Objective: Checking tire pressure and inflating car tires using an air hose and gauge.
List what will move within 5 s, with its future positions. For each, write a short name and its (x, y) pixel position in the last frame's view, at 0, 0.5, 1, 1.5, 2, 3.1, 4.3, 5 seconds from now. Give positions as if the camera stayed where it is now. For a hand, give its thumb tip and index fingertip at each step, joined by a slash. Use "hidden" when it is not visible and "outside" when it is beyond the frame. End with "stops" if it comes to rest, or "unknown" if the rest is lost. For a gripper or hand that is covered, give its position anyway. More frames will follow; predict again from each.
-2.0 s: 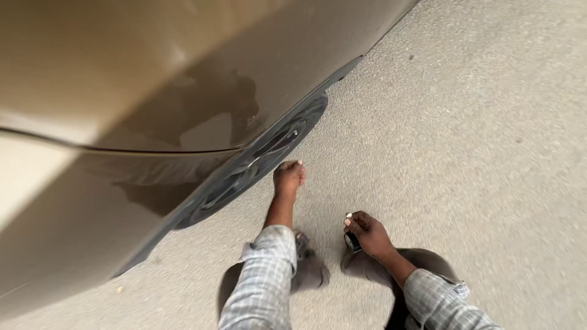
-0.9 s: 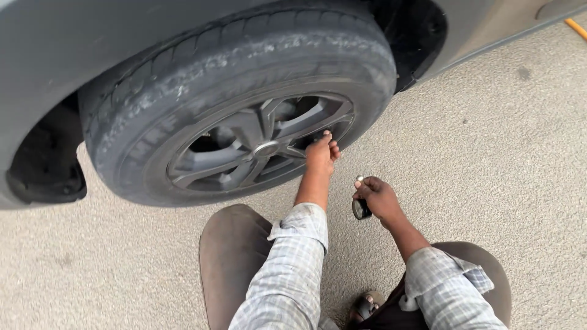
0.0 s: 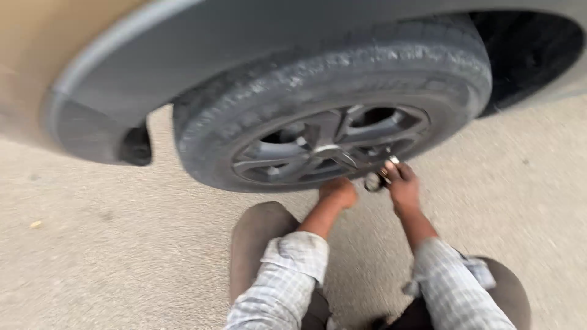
dial tire pressure gauge: (374, 182) (367, 171) (363, 168) stops
left hand: (348, 193)/(343, 189) (348, 195)/(345, 193) (356, 185)/(353, 180) (354, 186)/(350, 179) (354, 190)/(351, 186) (367, 236)/(368, 234) stops
right hand: (388, 163)/(387, 163) (382, 155)/(380, 157) (382, 152)/(376, 154) stops

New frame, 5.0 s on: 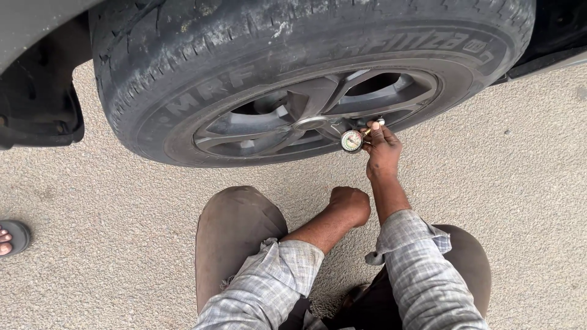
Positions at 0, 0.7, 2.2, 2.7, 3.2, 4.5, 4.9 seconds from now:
dial tire pressure gauge: (352, 140) (352, 141) hidden hidden hidden (369, 171) (370, 171)
left hand: (355, 215)/(354, 213) (358, 213)/(358, 212) (360, 180)/(354, 181) (366, 175)/(360, 175) (364, 160)/(359, 160) (375, 142)/(374, 134) (375, 142)/(376, 144)

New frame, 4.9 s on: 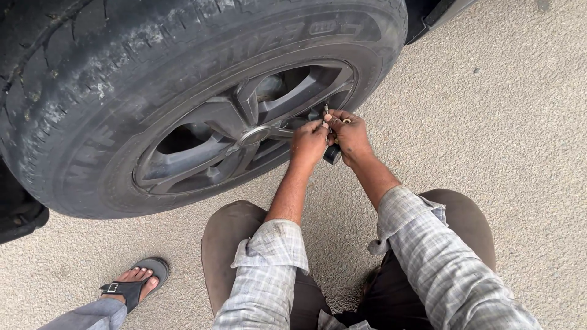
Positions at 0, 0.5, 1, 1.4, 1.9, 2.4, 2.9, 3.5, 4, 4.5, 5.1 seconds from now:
dial tire pressure gauge: (333, 153) (335, 154) (337, 154) (336, 155) (335, 156) (334, 156) (338, 159) (339, 164) (337, 159) (323, 145) (311, 138)
left hand: (327, 124)/(330, 126) (326, 122)/(327, 119) (324, 122)/(325, 119) (322, 122)/(324, 121) (322, 124)/(324, 122) (321, 124)/(323, 122) (322, 123)/(322, 123) (322, 122)/(324, 126) (321, 123)/(323, 125) (304, 126)/(301, 135) (289, 129)/(290, 137)
right hand: (326, 115)/(323, 114) (327, 114)/(325, 114) (327, 116)/(328, 116) (326, 117)/(327, 118) (326, 118)/(327, 120) (326, 117)/(328, 119) (328, 123)/(328, 120) (344, 140)/(340, 134) (337, 129)/(332, 135) (328, 121)/(322, 122) (329, 111)/(320, 112)

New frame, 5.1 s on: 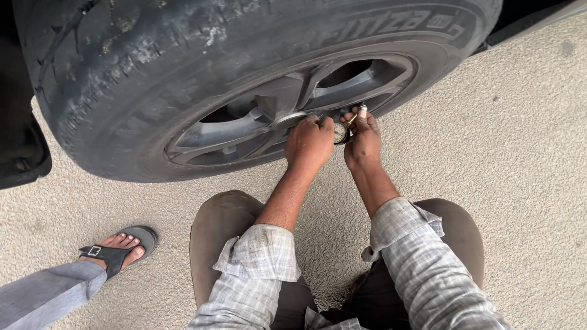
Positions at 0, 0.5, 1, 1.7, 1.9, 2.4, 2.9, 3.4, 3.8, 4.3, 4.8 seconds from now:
dial tire pressure gauge: (338, 133) (338, 129) (337, 129) (338, 126) (337, 121) (334, 119) (335, 117) (359, 158) (365, 160) (372, 164) (379, 166)
small metal valve tool: hidden hidden hidden hidden hidden hidden (310, 153) (328, 171) (343, 185) (345, 154) (323, 163)
left hand: (326, 120)/(321, 128) (329, 120)/(319, 125) (325, 126)/(316, 129) (330, 141)/(317, 140) (328, 139)/(323, 142) (320, 161)/(312, 156) (322, 161)/(314, 155) (313, 162)/(312, 166) (343, 175)/(339, 178) (344, 142)/(345, 144) (329, 149)/(333, 140)
right hand: (364, 110)/(354, 109) (366, 110)/(353, 107) (366, 109)/(352, 107) (366, 110)/(354, 106) (366, 110)/(356, 106) (366, 110)/(355, 105) (366, 108)/(355, 102) (388, 131)/(373, 132) (516, 289)/(490, 306) (460, 213)/(434, 228) (414, 121)/(373, 121)

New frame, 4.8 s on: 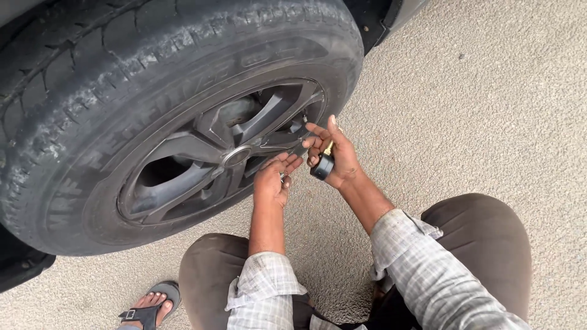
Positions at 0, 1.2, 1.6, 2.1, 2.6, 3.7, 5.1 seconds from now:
dial tire pressure gauge: (323, 166) (310, 165) (304, 167) (306, 165) (302, 163) (393, 158) (404, 156)
small metal valve tool: (283, 177) hidden hidden hidden hidden (315, 135) hidden
left hand: (283, 163)/(287, 154) (280, 150)/(286, 158) (275, 150)/(282, 158) (285, 157)/(288, 154) (285, 155)/(287, 153) (303, 118)/(308, 118) (308, 118)/(308, 121)
right hand: (334, 116)/(306, 127) (328, 115)/(307, 123) (322, 119)/(304, 121) (325, 118)/(302, 123) (325, 118)/(300, 121) (413, 112)/(389, 121) (430, 107)/(402, 119)

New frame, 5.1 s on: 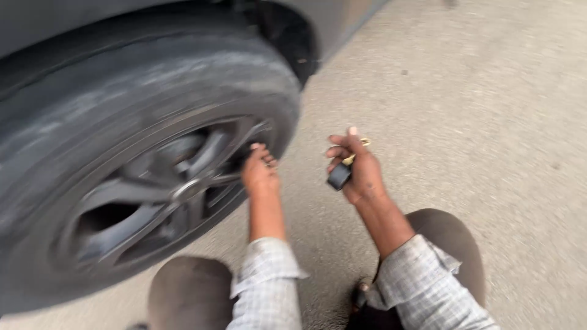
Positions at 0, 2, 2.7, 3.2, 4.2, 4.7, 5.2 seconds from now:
dial tire pressure gauge: (340, 175) hidden hidden outside (261, 209) (260, 212) (242, 217)
left hand: (259, 144)/(260, 147) outside outside outside (136, 174)/(147, 179) (134, 183)/(147, 175) (136, 176)/(152, 172)

